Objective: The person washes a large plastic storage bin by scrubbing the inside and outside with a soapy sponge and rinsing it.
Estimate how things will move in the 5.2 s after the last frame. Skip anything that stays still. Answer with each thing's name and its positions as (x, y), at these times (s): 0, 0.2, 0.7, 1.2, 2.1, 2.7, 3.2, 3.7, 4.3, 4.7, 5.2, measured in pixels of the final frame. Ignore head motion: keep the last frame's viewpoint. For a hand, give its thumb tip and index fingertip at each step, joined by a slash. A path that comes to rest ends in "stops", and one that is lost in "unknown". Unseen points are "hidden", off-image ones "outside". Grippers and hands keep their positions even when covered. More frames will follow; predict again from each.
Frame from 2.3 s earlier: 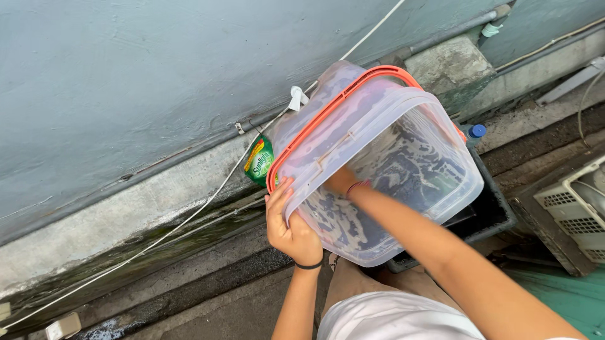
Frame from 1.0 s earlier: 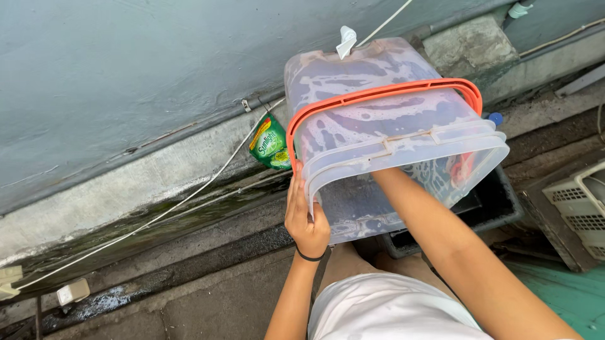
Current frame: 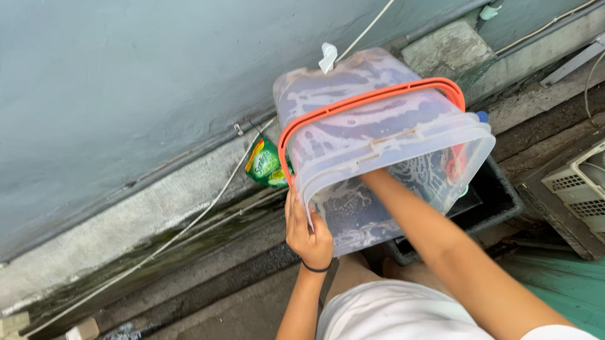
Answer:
right hand: (336, 150)/(336, 143) (309, 159)/(309, 152) (303, 165)/(305, 159) (320, 185)/(319, 175) (342, 174)/(341, 169) (353, 161)/(353, 149) (360, 191)/(356, 188) (370, 207)/(360, 188) (356, 214)/(346, 215) (380, 207)/(370, 205) (367, 211)/(364, 208)

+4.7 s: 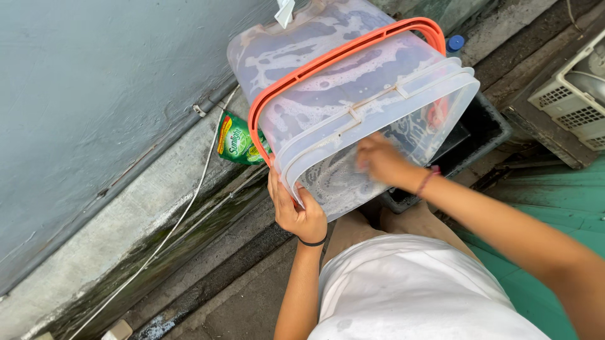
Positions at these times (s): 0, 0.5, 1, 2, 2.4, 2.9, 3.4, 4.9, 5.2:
clear plastic bin with orange handle: (348, 104) (347, 107) (352, 107) (355, 119) (361, 153) (357, 134) (350, 95) (356, 111) (353, 109)
soapy scrubbing sponge: hidden hidden hidden hidden (496, 150) (461, 119) (452, 103) hidden hidden
left hand: (295, 185)/(275, 170) (294, 185)/(273, 169) (299, 187)/(280, 169) (294, 186)/(272, 168) (324, 212)/(328, 175) (307, 176)/(309, 143) (277, 176)/(245, 147) (289, 187)/(281, 182) (289, 185)/(282, 179)
right hand: (372, 170)/(361, 170) (359, 176)/(355, 174) (337, 135)/(337, 128) (342, 190)/(329, 173) (454, 159)/(503, 149) (434, 109)/(446, 105) (437, 103)/(443, 98) (304, 161)/(301, 152) (348, 133)/(346, 122)

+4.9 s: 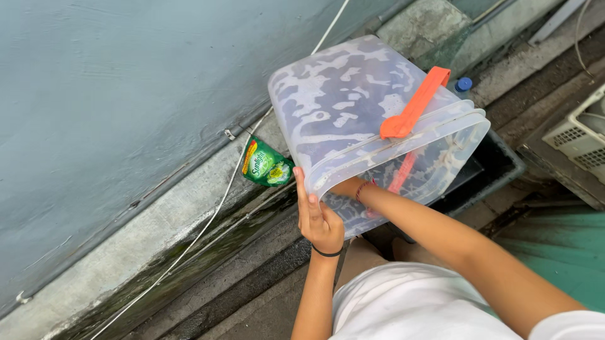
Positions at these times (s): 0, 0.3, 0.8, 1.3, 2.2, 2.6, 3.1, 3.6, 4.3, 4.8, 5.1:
clear plastic bin with orange handle: (373, 132) (371, 131) (376, 135) (372, 139) (370, 131) (373, 132) (372, 131) (368, 119) (371, 123) stops
left hand: (311, 199)/(308, 191) (310, 198)/(309, 189) (311, 197)/(308, 188) (311, 195)/(306, 188) (311, 194)/(306, 186) (310, 193)/(302, 183) (310, 189)/(302, 179) (308, 189)/(302, 181) (309, 188)/(300, 177) (308, 189)/(298, 183) (308, 188)/(299, 183)
right hand: (320, 180)/(317, 172) (362, 156)/(360, 145) (345, 147)/(344, 140) (345, 147)/(344, 142) (349, 146)/(348, 141) (332, 156)/(330, 150) (336, 152)/(335, 147) (354, 171)/(355, 169) (381, 214)/(380, 218) (388, 199)/(372, 178) (345, 153)/(344, 144)

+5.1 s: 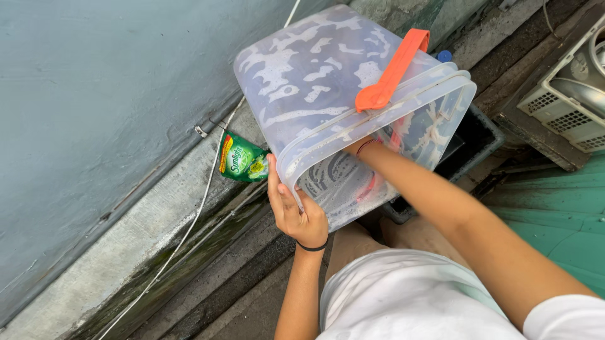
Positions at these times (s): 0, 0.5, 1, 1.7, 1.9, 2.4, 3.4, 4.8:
clear plastic bin with orange handle: (350, 115) (352, 117) (352, 117) (349, 114) (352, 113) (348, 113) (356, 122) (325, 132)
left hand: (290, 185)/(278, 186) (290, 184)/(276, 181) (290, 185)/(274, 179) (293, 186)/(281, 180) (295, 190)/(285, 184) (295, 191)/(288, 185) (297, 187)/(285, 182) (296, 215)/(250, 187)
right hand: (328, 140)/(327, 131) (340, 139)/(336, 132) (317, 134)/(313, 127) (321, 141)/(317, 134) (317, 143)/(316, 129) (319, 147)/(320, 137) (422, 178)/(409, 163) (420, 137)/(419, 139)

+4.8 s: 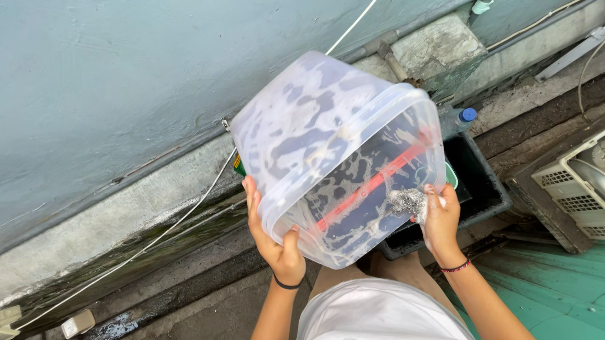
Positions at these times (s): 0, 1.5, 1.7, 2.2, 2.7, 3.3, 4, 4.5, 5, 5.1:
clear plastic bin with orange handle: (340, 161) (319, 155) (312, 150) (317, 151) (322, 153) (343, 152) (354, 162) (350, 165) (353, 170) (350, 165)
left hand: (293, 230)/(259, 193) (261, 216)/(254, 202) (257, 218)/(245, 204) (263, 219)/(254, 206) (257, 214)/(246, 201) (275, 205)/(283, 189) (283, 207)/(293, 190) stops
right hand: (427, 189)/(426, 191) (298, 194)/(295, 188) (297, 201)/(292, 194) (327, 214)/(316, 206) (321, 213)/(315, 206) (347, 182)/(344, 172) (316, 180)/(314, 172) (345, 172)/(347, 164) (347, 162)/(350, 155) (347, 164)/(350, 158)

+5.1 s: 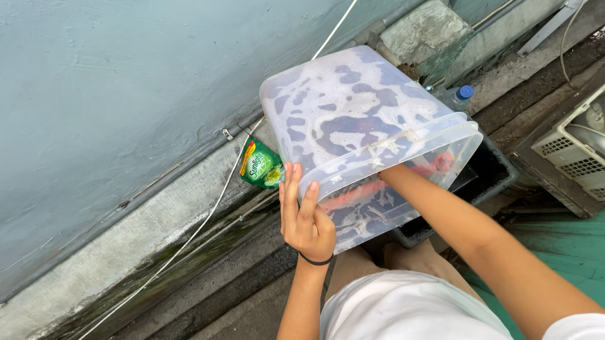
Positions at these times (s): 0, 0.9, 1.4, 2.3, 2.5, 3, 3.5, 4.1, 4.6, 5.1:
clear plastic bin with orange handle: (365, 146) (371, 140) (370, 138) (370, 138) (369, 135) (368, 141) (369, 146) (373, 146) (364, 141) (377, 142)
soapy scrubbing sponge: hidden hidden hidden (337, 238) (389, 215) hidden hidden (326, 245) (311, 226) (306, 208)
left hand: (304, 200)/(315, 183) (305, 198)/(314, 175) (303, 198)/(315, 175) (301, 190)/(309, 169) (303, 194)/(313, 172) (304, 195)/(315, 171) (306, 193)/(317, 171) (303, 193)/(307, 169) (286, 182)/(278, 148) (286, 189)/(277, 148)
right hand: (351, 155)/(353, 149) (335, 226)/(318, 211) (340, 232)/(328, 224) (344, 241)/(340, 245) (392, 214)/(387, 221) (387, 213)/(373, 190) (342, 198)/(339, 174) (309, 222)/(302, 198) (306, 229)/(302, 197) (309, 208)/(294, 177)

